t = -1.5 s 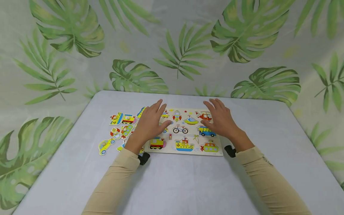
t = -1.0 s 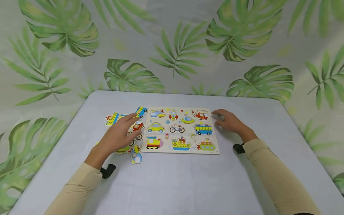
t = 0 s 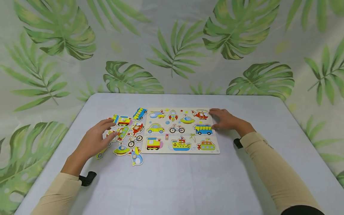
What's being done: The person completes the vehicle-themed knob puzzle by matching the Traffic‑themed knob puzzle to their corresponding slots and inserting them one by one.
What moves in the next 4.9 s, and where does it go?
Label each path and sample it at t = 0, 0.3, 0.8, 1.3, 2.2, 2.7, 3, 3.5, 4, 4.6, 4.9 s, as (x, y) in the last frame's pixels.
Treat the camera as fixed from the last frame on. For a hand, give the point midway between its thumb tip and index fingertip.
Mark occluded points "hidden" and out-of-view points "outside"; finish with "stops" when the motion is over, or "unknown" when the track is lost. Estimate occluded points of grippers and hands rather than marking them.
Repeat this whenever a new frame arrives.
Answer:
blue bus puzzle piece: (140, 113) (140, 113) (140, 113) (140, 113) (141, 113) (141, 113) (142, 110) (159, 109) (177, 117) (194, 124) (203, 128)
left hand: (120, 129) (114, 124) (126, 115) (140, 112) (144, 113) (143, 114) (143, 110) (162, 109) (179, 116) (196, 124) (205, 126)
right hand: (212, 120) (212, 121) (212, 121) (212, 121) (212, 120) (213, 122) (213, 122) (213, 122) (212, 128) stops

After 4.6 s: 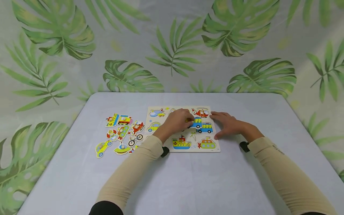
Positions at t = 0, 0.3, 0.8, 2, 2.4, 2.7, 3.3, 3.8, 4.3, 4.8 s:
blue bus puzzle piece: (194, 123) (203, 126) stops
green submarine puzzle piece: (123, 131) (123, 131) (123, 131) (123, 131) (123, 131) (123, 131) (123, 131) (124, 131) (124, 130) (133, 126)
left hand: (196, 122) (205, 125) (208, 126) (207, 126) (194, 121) (163, 121) (123, 131) (125, 132) (125, 130) (135, 123)

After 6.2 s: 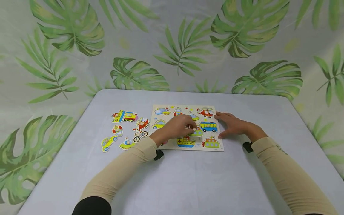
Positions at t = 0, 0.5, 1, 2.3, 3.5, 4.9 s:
green submarine puzzle piece: (195, 132) (210, 141) stops
bicycle puzzle piece: (141, 137) (141, 137) (141, 137) (141, 137) (141, 136) (161, 117)
left hand: (197, 130) (212, 137) (214, 140) (206, 136) (142, 135) (163, 117)

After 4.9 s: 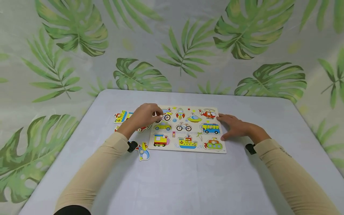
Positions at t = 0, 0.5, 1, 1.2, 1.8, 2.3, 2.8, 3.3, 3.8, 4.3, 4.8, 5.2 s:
bicycle puzzle piece: (163, 118) (180, 120) (185, 127) stops
left hand: (165, 117) (182, 118) (187, 124) (188, 125) (187, 126) (186, 126) (178, 121) (147, 111) (144, 120) (148, 126) stops

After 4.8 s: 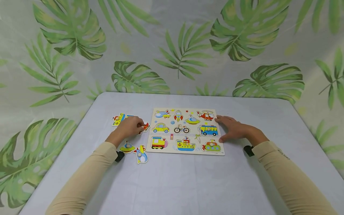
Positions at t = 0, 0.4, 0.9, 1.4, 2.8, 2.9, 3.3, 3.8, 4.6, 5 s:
red helicopter puzzle piece: (144, 127) (143, 127) (155, 115) (184, 110) (206, 116) (207, 117) (208, 117) (208, 116) stops
left hand: (146, 127) (145, 126) (158, 115) (185, 110) (208, 115) (209, 115) (210, 115) (209, 115) (193, 120) (157, 119)

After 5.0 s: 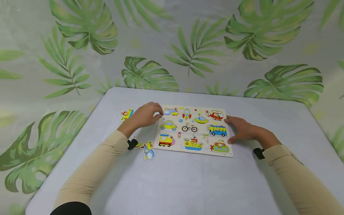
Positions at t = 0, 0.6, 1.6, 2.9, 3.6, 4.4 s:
yellow car puzzle piece: (117, 141) (117, 141) (117, 140) (138, 122) (168, 126) (169, 126)
left hand: (165, 116) (124, 129) (119, 139) (143, 120) (171, 123) (172, 124)

